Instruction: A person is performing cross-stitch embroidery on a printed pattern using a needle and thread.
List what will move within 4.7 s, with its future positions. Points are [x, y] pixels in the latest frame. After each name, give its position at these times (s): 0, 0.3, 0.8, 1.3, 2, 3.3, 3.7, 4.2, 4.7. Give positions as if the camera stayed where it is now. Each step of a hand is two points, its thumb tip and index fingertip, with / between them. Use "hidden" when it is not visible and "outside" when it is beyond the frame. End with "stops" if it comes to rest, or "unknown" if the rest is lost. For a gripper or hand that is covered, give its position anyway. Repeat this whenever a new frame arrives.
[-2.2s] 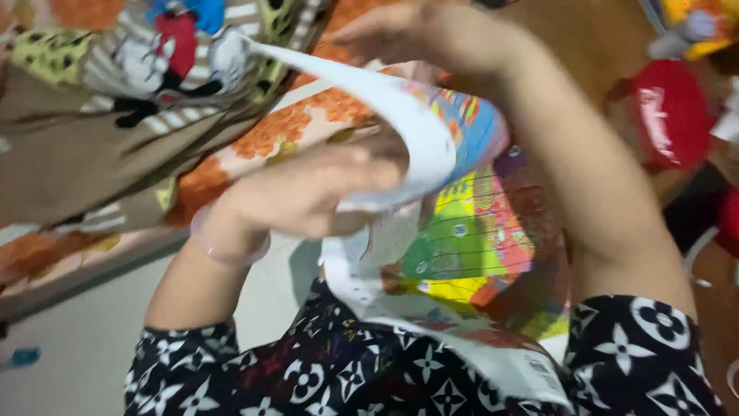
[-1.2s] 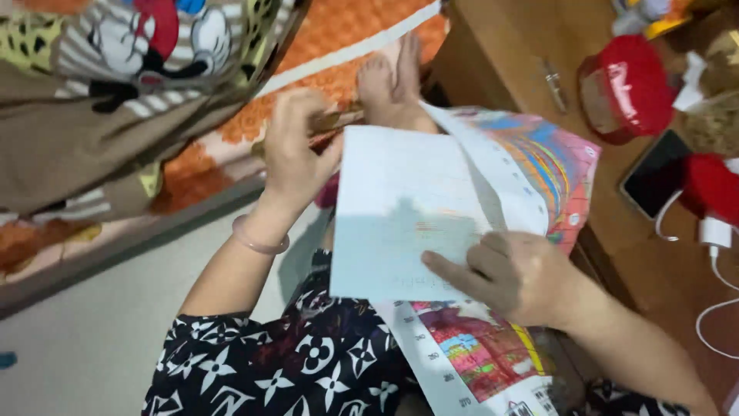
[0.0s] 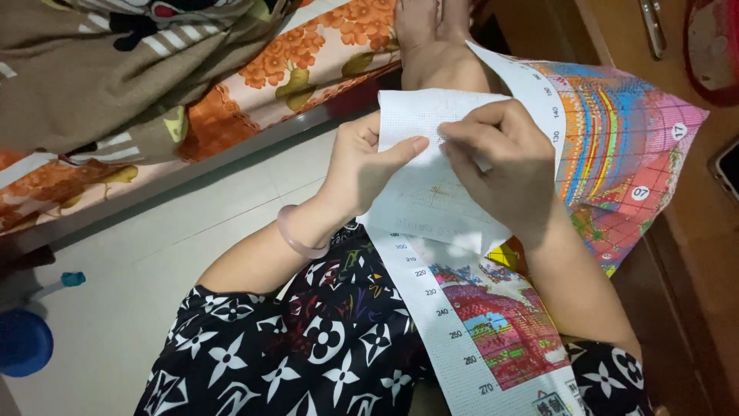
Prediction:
left hand: [429, 133]/[423, 128] [434, 139]/[424, 132] [426, 136]/[418, 133] [434, 142]/[417, 147] [422, 140]/[418, 153] stops
right hand: [451, 132]/[442, 127] [446, 130]/[438, 136] [466, 128]/[467, 132] [422, 128]/[421, 139] [466, 132]/[458, 137] [468, 150]/[452, 148] [474, 144]/[455, 145] [472, 140]/[457, 142] [464, 135]/[451, 139]

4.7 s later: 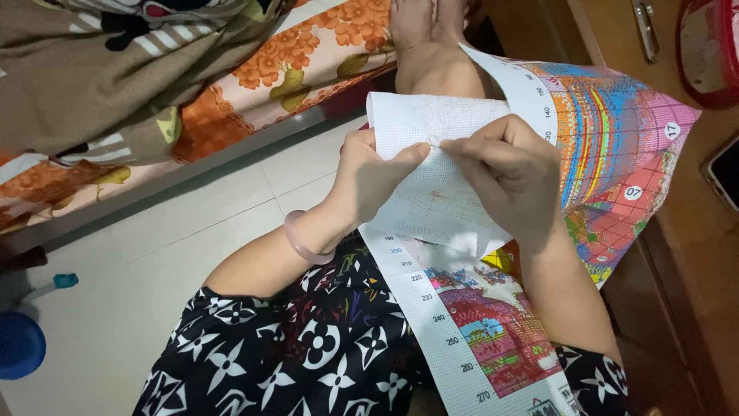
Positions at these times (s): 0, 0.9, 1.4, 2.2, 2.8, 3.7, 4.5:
left hand: [417, 146]/[417, 152] [417, 149]/[417, 153] [418, 150]/[414, 159] [417, 148]/[417, 152] [414, 153]/[416, 152] [420, 143]/[422, 152] [427, 143]/[399, 159]
right hand: [458, 139]/[444, 143] [462, 142]/[450, 146] [460, 145]/[445, 147] [456, 141]/[444, 143] [438, 144]/[435, 138] [459, 155]/[450, 163] [455, 137]/[454, 135]

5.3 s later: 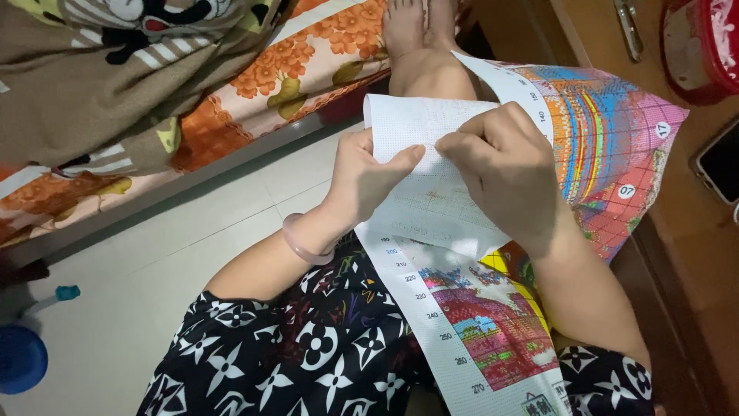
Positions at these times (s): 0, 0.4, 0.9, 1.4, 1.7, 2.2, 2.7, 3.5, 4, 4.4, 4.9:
printed cross-stitch fabric: [473, 229] [474, 228] [466, 233] [455, 239] [474, 223] [469, 233] [465, 236] [455, 236] [453, 236] [453, 235] [472, 229]
embroidery needle with thread: hidden hidden hidden hidden [434, 138] [435, 148] [437, 159] [432, 155] [430, 148] [430, 144] [435, 140]
left hand: [420, 149]/[393, 163] [419, 148]/[386, 160] [419, 149]/[389, 162] [418, 155]/[390, 173] [421, 156]/[411, 163] [419, 152]/[418, 161] [417, 158]/[419, 158] [417, 156]/[417, 156] [419, 156]/[418, 154] [419, 156]/[419, 153] [420, 158]/[423, 163]
right hand: [450, 135]/[444, 142] [446, 138]/[436, 143] [436, 149]/[434, 140] [426, 137]/[432, 146] [439, 120]/[441, 124] [442, 148]/[441, 158] [446, 164]/[444, 170] [427, 164]/[428, 166] [430, 160]/[435, 163] [431, 160]/[435, 160] [440, 168]/[447, 138]

